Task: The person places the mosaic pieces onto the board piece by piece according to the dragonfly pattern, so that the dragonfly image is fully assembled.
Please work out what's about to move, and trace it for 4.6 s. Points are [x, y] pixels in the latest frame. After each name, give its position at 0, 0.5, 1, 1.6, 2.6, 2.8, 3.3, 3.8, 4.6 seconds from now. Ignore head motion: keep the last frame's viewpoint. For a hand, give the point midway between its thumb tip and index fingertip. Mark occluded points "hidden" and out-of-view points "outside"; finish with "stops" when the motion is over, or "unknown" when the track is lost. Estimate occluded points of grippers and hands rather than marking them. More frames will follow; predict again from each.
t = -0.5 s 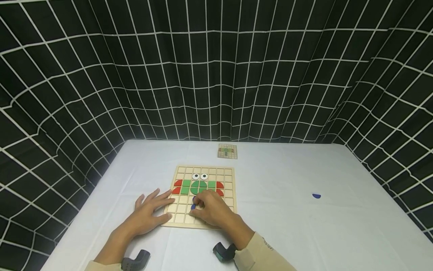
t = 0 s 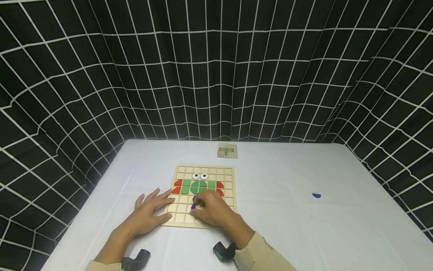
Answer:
blue semicircle mosaic piece: [316, 196] [316, 196] [316, 196] [316, 196] [316, 196] [316, 196] [316, 193] [316, 191] [313, 183]
right hand: [196, 210] [196, 210] [196, 209] [233, 174] [326, 167] [327, 174] [321, 190] [318, 193] [315, 184]

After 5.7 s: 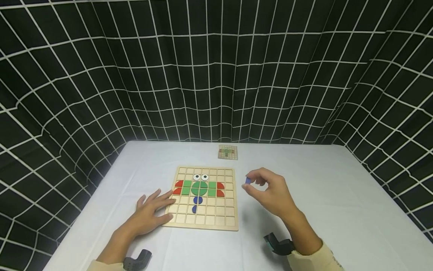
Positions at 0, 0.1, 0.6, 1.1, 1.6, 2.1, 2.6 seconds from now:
blue semicircle mosaic piece: [248, 181] [243, 183] [219, 189] [205, 195] [201, 205] [200, 208] [199, 208]
right hand: [250, 184] [244, 185] [221, 191] [206, 197] [202, 207] stops

